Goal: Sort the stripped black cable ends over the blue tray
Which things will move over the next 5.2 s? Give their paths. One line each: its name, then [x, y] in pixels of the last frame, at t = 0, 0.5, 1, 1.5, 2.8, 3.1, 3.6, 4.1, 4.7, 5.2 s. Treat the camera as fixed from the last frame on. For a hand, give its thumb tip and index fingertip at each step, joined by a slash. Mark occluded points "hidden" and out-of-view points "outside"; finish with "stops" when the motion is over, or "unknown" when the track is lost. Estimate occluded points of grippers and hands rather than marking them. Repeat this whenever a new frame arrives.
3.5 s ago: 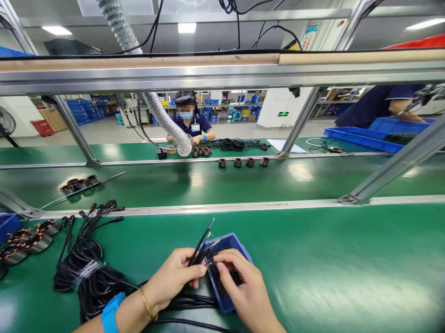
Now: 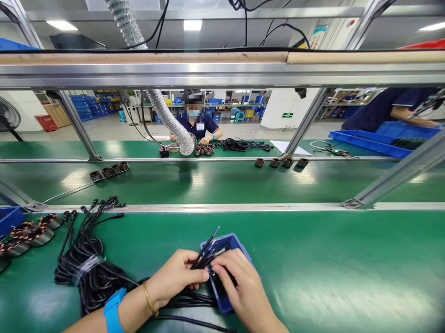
bundle of black cables tied with clear plastic: [94, 272] [94, 272] [92, 273] [93, 272] [91, 274] [92, 275] [92, 273] [93, 273] [208, 255] [93, 272]
left hand: [213, 278]/[208, 276] [214, 277]/[207, 276] [213, 274]/[207, 275] [214, 277]/[209, 277] [210, 289]/[200, 273] [207, 269]/[197, 257] [232, 283]/[226, 276] [218, 257]/[214, 264] [221, 260]/[217, 263] [224, 264]/[220, 264]
right hand: [219, 265]/[213, 268] [220, 261]/[217, 270] [232, 251]/[224, 250] [220, 261]/[215, 267] [207, 278]/[203, 280] outside [221, 265]/[220, 270] [225, 255]/[221, 256] [221, 258]/[218, 261] [227, 256]/[224, 258]

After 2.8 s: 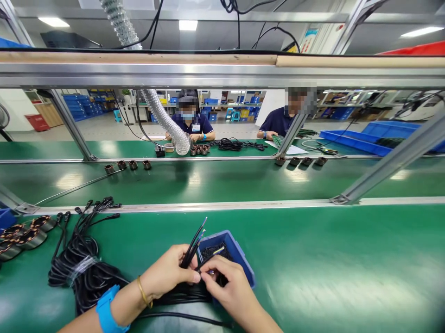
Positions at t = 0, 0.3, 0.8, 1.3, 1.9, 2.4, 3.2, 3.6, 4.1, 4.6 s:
bundle of black cables tied with clear plastic: [88, 273] [88, 274] [88, 271] [90, 272] [203, 252] [89, 271] stops
left hand: [205, 284]/[196, 269] [203, 265]/[193, 254] [226, 277]/[220, 271] [213, 254]/[210, 260] [216, 255]/[212, 259] [219, 259]/[215, 260] [220, 259]/[216, 261] [221, 263]/[216, 263] stops
right hand: [203, 274]/[199, 276] outside/[205, 331] [216, 262]/[216, 267] [220, 251]/[216, 253] [216, 254]/[214, 257] [222, 252]/[219, 254] [225, 250]/[222, 246] [219, 255]/[217, 255] [233, 254]/[219, 254] [228, 259]/[212, 256]

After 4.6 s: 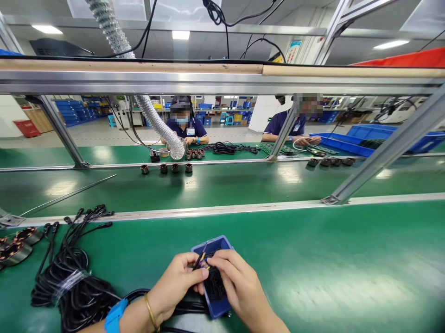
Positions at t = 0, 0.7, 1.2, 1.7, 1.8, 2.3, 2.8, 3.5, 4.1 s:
bundle of black cables tied with clear plastic: [76, 287] [71, 293] [66, 293] [64, 253] [63, 257] [64, 266] [68, 274] [66, 277] [69, 281]
left hand: [215, 271]/[209, 271] [204, 279]/[201, 267] [208, 271]/[203, 266] [207, 270]/[200, 264] [209, 271]/[201, 265] [211, 273]/[202, 267] stops
right hand: [222, 267]/[206, 264] [214, 276]/[210, 279] [216, 274]/[214, 274] unknown

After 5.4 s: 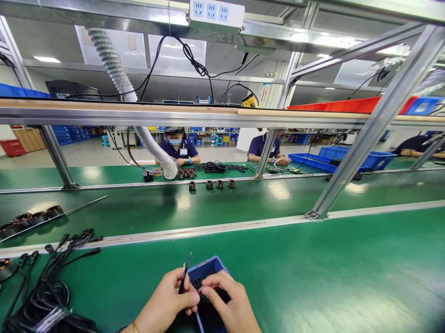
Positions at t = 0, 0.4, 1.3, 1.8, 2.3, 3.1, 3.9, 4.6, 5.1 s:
left hand: [205, 298]/[191, 290] [202, 306]/[194, 292] [203, 284]/[199, 283] [207, 284]/[199, 292] [201, 279]/[194, 294] [202, 282]/[199, 292] [205, 284]/[198, 297] stops
right hand: [204, 286]/[201, 290] [201, 293]/[201, 299] [204, 302]/[204, 300] [209, 294]/[204, 300] [212, 283]/[210, 295] [213, 279]/[212, 292] [213, 280]/[210, 291] [214, 283]/[206, 285] [214, 286]/[201, 288]

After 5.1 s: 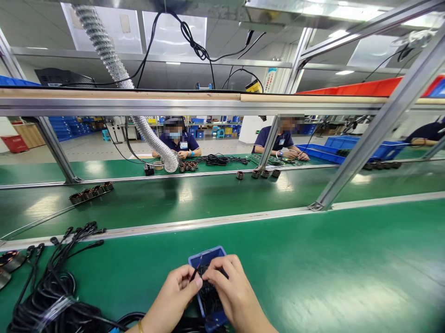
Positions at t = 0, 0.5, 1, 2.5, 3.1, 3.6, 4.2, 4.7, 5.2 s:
left hand: [207, 277]/[198, 286] [206, 283]/[192, 281] [220, 310]/[212, 329] [209, 279]/[204, 285] [210, 283]/[205, 291] [212, 286]/[207, 287] [208, 280]/[206, 279] [210, 280]/[207, 285] [206, 283]/[205, 285]
right hand: [214, 277]/[202, 279] [201, 284]/[197, 282] [211, 282]/[216, 291] [212, 278]/[207, 283] [213, 272]/[209, 276] [212, 273]/[210, 281] [214, 272]/[208, 275] [215, 268]/[211, 274] [213, 279]/[207, 284]

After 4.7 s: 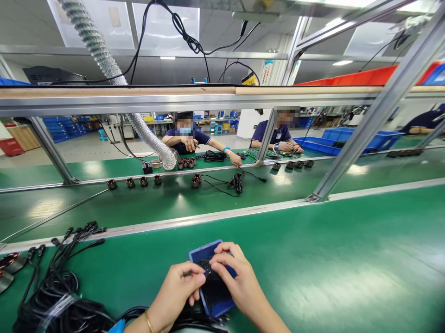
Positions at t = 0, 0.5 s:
right hand: [214, 261]/[211, 267] [213, 272]/[207, 277]

